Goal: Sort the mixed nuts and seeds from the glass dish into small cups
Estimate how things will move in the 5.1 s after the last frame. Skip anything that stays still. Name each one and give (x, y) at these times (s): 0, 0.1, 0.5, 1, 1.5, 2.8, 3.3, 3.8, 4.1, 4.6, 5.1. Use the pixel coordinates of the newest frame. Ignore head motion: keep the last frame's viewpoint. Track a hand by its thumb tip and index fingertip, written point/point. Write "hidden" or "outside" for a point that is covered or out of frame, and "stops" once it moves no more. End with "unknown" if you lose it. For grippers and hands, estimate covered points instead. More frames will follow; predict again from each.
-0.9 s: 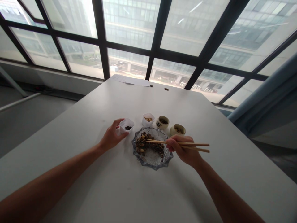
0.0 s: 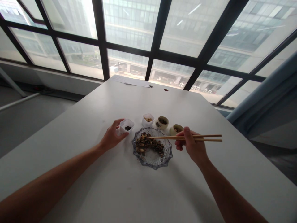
pair of wooden chopsticks: (185, 138) (187, 137) (181, 139) (153, 131) (159, 130) (155, 123) (156, 124) (158, 125) (160, 124) (154, 126) (179, 139)
right hand: (185, 127)/(177, 137) (188, 125)/(180, 136) (178, 131)/(169, 137) (145, 128)/(146, 135) (161, 123)/(154, 129) (149, 118)/(150, 126) (149, 118)/(151, 127) (152, 119)/(153, 127) (155, 118)/(155, 126) (148, 122)/(147, 128) (173, 130)/(168, 139)

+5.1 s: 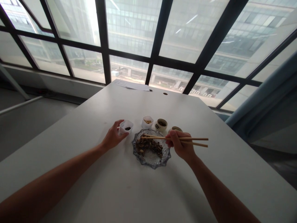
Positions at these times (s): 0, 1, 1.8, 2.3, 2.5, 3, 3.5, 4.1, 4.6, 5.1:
pair of wooden chopsticks: (176, 139) (189, 137) (190, 139) (192, 137) (184, 137) (183, 136) (185, 134) (197, 139) (195, 138) (199, 136)
translucent plastic cup of pale nuts: (147, 122) (147, 122) (154, 121) (149, 123) stops
left hand: (128, 132)/(124, 121) (128, 128)/(122, 114) (152, 126)/(155, 112) (149, 124)/(147, 112) (149, 124)/(147, 113) (131, 127)/(129, 117) (128, 129)/(121, 116) stops
right hand: (171, 131)/(166, 139) (189, 128)/(181, 134) (191, 132)/(181, 133) (189, 127)/(182, 136) (180, 129)/(175, 137) (183, 126)/(176, 134) (192, 125)/(184, 134) (199, 131)/(188, 135) (195, 130)/(186, 133) (200, 126)/(188, 134)

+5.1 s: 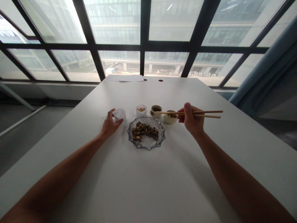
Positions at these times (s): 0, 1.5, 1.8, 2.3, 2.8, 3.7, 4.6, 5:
pair of wooden chopsticks: (188, 113) (194, 111) (195, 111) (185, 119) (192, 111) (168, 117) (165, 110) (165, 113)
translucent plastic cup of dark seeds: (119, 116) (121, 114) (121, 114) (121, 114) (121, 114) (121, 114) (123, 112) (124, 111)
scalloped glass dish of mixed nuts: (146, 133) (146, 133) (146, 133) (146, 133) (146, 133) (146, 132) (146, 122) (145, 121)
left hand: (122, 120)/(114, 109) (154, 116)/(151, 104) (160, 115)/(155, 108) (159, 116)/(157, 106) (160, 115)/(155, 108) (132, 125)/(136, 117) (132, 114)/(132, 108) (129, 113)/(121, 105)
right hand: (186, 103)/(178, 114) (200, 100)/(187, 109) (202, 101)/(190, 110) (180, 113)/(177, 118) (200, 100)/(184, 110) (159, 112)/(162, 120) (160, 102)/(160, 110) (162, 106)/(161, 114)

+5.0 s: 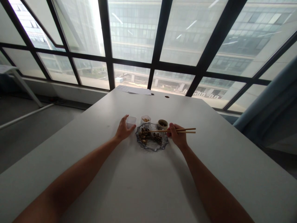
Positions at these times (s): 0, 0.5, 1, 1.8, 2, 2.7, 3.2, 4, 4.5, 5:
pair of wooden chopsticks: (173, 131) (174, 128) (186, 128) (178, 129) (178, 130) (177, 131) (177, 130) (186, 131) (170, 130) (169, 130)
right hand: (170, 123)/(168, 131) (177, 119)/(172, 128) (186, 119)/(180, 125) (171, 122)/(173, 132) (170, 123)/(172, 133) (170, 124)/(172, 134) (169, 124)/(171, 133) (179, 123)/(178, 130) (173, 124)/(165, 128) (171, 123)/(163, 128)

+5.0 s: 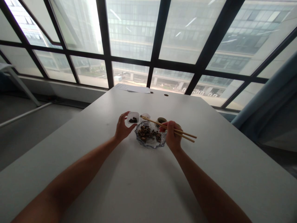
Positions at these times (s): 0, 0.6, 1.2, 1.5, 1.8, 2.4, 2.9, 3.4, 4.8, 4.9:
pair of wooden chopsticks: (168, 128) (156, 134) (168, 131) (164, 131) (172, 125) (205, 120) (210, 119) (211, 117) (193, 119) (189, 120)
green ceramic cup of brown nuts: (172, 130) (172, 130) (172, 130) (172, 130) (175, 130) (178, 131) (180, 130) (179, 131) (172, 128) (172, 128)
left hand: (136, 123)/(129, 112) (136, 124)/(129, 113) (133, 124)/(126, 113) (132, 124)/(126, 114) (132, 123)/(126, 114) (175, 135)/(174, 121) (173, 134)/(180, 119) (176, 136)/(177, 119) (130, 123)/(124, 113) (130, 124)/(125, 113)
right hand: (170, 121)/(162, 125) (150, 132)/(150, 134) (163, 124)/(160, 132) (159, 126)/(160, 134) (173, 115)/(168, 124) (195, 109)/(195, 121) (200, 109)/(199, 121) (205, 106)/(201, 119) (189, 109)/(185, 119) (185, 111)/(182, 120)

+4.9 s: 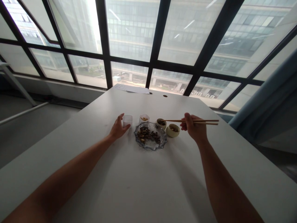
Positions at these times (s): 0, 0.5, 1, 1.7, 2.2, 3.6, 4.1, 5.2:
pair of wooden chopsticks: (189, 121) (184, 126) (174, 127) (173, 130) (178, 126) (170, 128) (166, 131) (188, 123)
right hand: (185, 113)/(182, 121) (177, 118)/(177, 130) (167, 121)/(168, 131) (164, 125)/(168, 134) (170, 121)/(171, 130) (165, 120)/(161, 128) (158, 126)/(160, 135) (181, 114)/(179, 125)

